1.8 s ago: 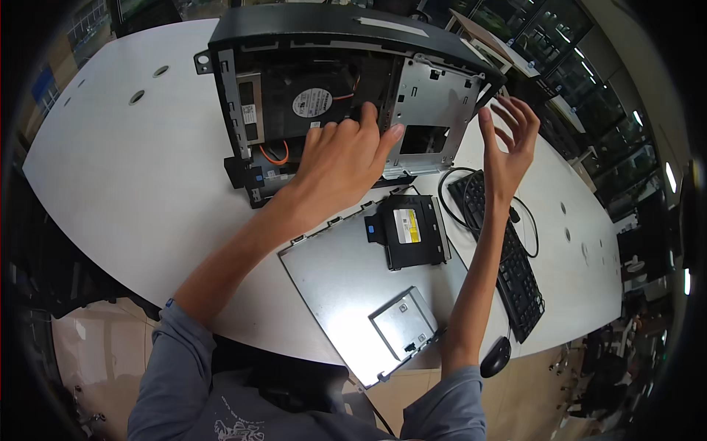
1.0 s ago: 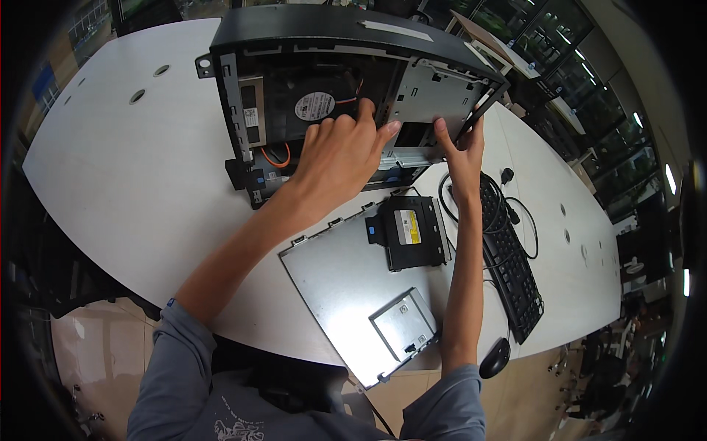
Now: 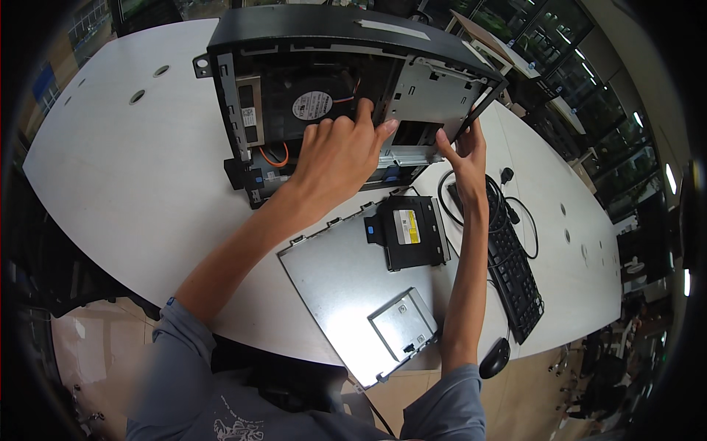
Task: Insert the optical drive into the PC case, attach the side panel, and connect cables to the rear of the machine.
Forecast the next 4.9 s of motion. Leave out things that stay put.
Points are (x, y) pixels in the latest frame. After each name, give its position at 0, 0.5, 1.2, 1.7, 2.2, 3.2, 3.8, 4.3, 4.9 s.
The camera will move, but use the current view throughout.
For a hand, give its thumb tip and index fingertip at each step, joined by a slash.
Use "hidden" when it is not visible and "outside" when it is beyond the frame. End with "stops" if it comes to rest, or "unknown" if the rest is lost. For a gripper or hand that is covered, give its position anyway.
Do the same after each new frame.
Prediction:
silver metal drive cage: (426, 109) (426, 108) (423, 104) (423, 102) (422, 102) (422, 102) (400, 151) stops
left hand: (393, 125)/(362, 116) (392, 124)/(362, 114) (386, 118)/(363, 109) (383, 118)/(365, 117) (388, 124)/(363, 119) (381, 149)/(358, 148) (316, 227)/(316, 217) (311, 225)/(307, 205) (317, 237)/(318, 221)
right hand: (435, 129)/(453, 106) (431, 130)/(448, 108) (428, 123)/(451, 103) (429, 119)/(451, 103) (428, 122)/(449, 104) (422, 132)/(446, 107) (415, 276)/(431, 199) (413, 275)/(431, 195) (413, 265)/(438, 204)

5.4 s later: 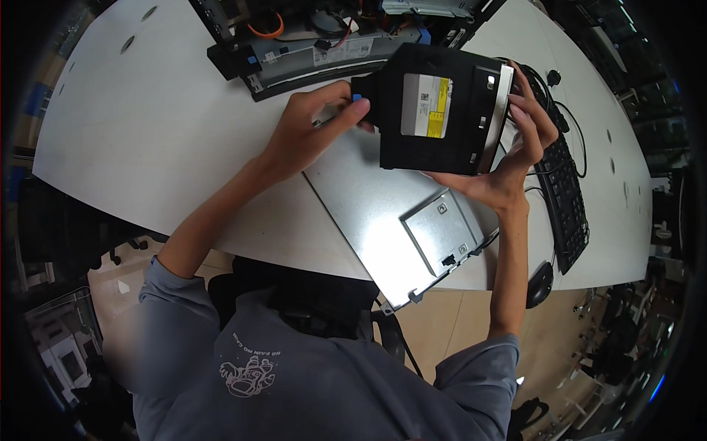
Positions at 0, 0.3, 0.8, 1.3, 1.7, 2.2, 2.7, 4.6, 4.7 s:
black optical drive with yellow label: (436, 108) (414, 113) (389, 101) (383, 113) (382, 114) (378, 112) (383, 117) (388, 114) (389, 114)
left hand: (371, 112)/(367, 113) (353, 100)/(355, 139) (314, 76)/(334, 106) (313, 74)/(331, 103) (316, 72)/(328, 105) (318, 72)/(330, 102) (323, 78)/(331, 115) (331, 84)/(326, 112) (332, 85)/(327, 113)
right hand: (427, 160)/(503, 109) (411, 168)/(475, 108) (420, 172)/(512, 76) (452, 125)/(449, 133) (447, 127)/(448, 140) (443, 125)/(444, 140) (449, 119)/(447, 140) (428, 135)/(443, 123) (428, 135)/(443, 123)

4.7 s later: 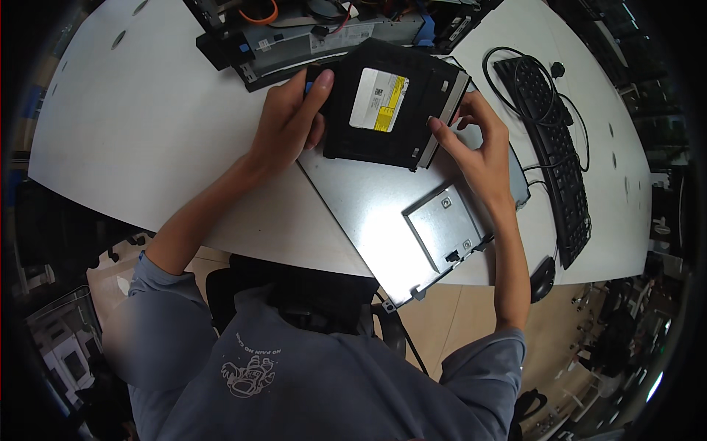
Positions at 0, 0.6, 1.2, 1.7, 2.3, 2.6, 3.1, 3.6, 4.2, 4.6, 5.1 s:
black optical drive with yellow label: (390, 104) (388, 103) (386, 101) (386, 101) (399, 117) (401, 119) (401, 121) (400, 120) (399, 116) (404, 116) (413, 117)
left hand: (329, 73)/(324, 103) (328, 74)/(321, 103) (328, 74)/(322, 101) (327, 75)/(322, 102) (338, 99)/(334, 101) (338, 106)/(333, 101) (338, 108)/(334, 100) (337, 106)/(334, 101) (338, 95)/(331, 108) (346, 97)/(337, 110) (348, 110)/(344, 125)
right hand: (431, 126)/(447, 113) (429, 138)/(442, 101) (420, 153)/(439, 92) (420, 141)/(437, 86) (457, 110)/(472, 86) (458, 112)/(475, 89) (460, 114)/(474, 92) (459, 114)/(474, 94) (456, 110)/(468, 89) (459, 105)/(471, 85) (470, 116)/(492, 83)

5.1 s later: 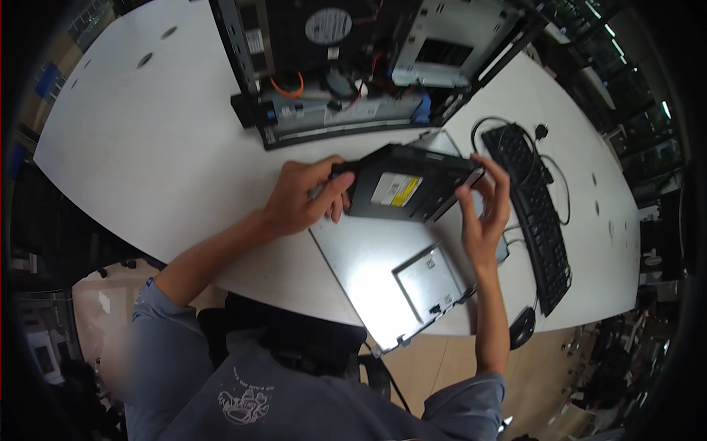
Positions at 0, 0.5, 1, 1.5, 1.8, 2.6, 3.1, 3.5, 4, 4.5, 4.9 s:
black optical drive with yellow label: (405, 187) (436, 126) (486, 22) (457, 12) (452, 11) (453, 11) (462, 24) (506, 114) (463, 201) (431, 191) (429, 189)
left hand: (351, 179)/(347, 190) (361, 108)/(366, 101) (418, 40)/(405, 24) (405, 36)/(390, 25) (410, 42)/(397, 28) (414, 47)/(392, 27) (425, 68)/(408, 51) (417, 84)/(407, 54) (414, 58)/(385, 38) (416, 49)/(386, 44) (410, 42)/(387, 42)
right hand: (454, 186)/(475, 156) (471, 146)/(487, 135) (498, 75)/(506, 68) (488, 70)/(495, 66) (486, 69)/(498, 66) (476, 69)/(504, 65) (484, 75)/(517, 65) (560, 122)/(561, 108) (463, 162)/(455, 141) (423, 156)/(428, 152) (424, 157)/(428, 149)

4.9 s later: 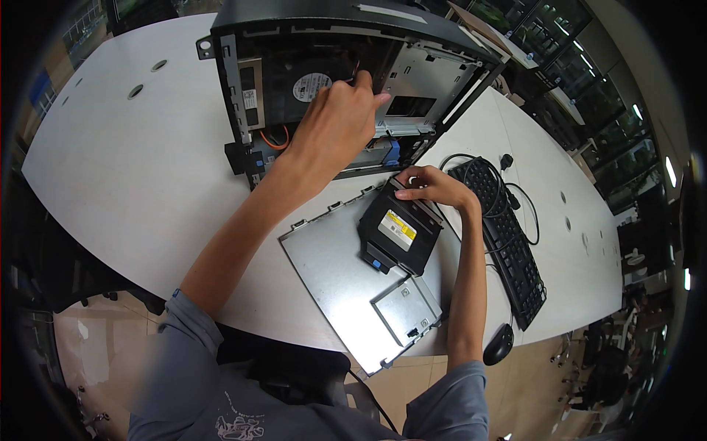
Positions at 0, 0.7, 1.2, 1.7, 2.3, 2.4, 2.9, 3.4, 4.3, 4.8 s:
silver metal drive cage: (421, 85) (421, 85) (417, 86) (419, 87) (417, 91) (418, 90) (418, 95) (429, 101) stops
left hand: (381, 96)/(361, 96) (375, 97)/(359, 98) (373, 96)/(357, 95) (376, 98)/(357, 101) (375, 104)/(355, 104) (375, 104)/(355, 104) (371, 116)/(358, 112) (372, 129)/(363, 123) (392, 119)/(364, 124) (393, 117)/(365, 122)
right hand: (395, 198)/(400, 189) (421, 155)/(410, 171) (415, 122)/(399, 139) (412, 121)/(403, 137) (405, 117)/(398, 134) (405, 118)/(400, 134) (405, 131)/(401, 142) (411, 144)/(409, 156) unknown

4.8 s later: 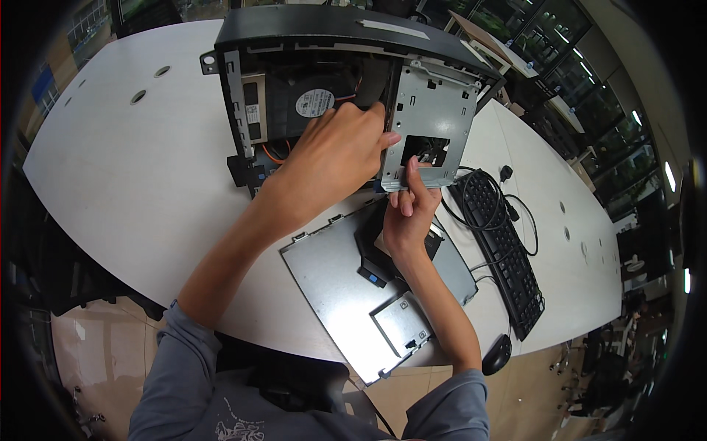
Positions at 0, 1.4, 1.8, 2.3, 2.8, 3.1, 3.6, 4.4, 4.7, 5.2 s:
silver metal drive cage: (432, 122) (435, 116) (434, 114) (428, 109) (431, 104) (427, 101) stops
left hand: (394, 132)/(366, 138) (397, 129)/(373, 131) (397, 126)/(367, 113) (395, 110)/(369, 108) (395, 105)/(373, 104) (392, 103)/(371, 100) (391, 102)/(372, 90) (390, 106)/(369, 97) (393, 112)/(368, 87) (390, 101)/(368, 102)
right hand: (420, 157)/(414, 168) (422, 153)/(414, 160) (427, 145)/(410, 158) (435, 147)/(425, 159) (441, 134)/(446, 99) (433, 123)/(430, 106) (431, 120)/(430, 103) (428, 123)/(431, 114) (418, 129)/(430, 118) (409, 153)/(415, 143)

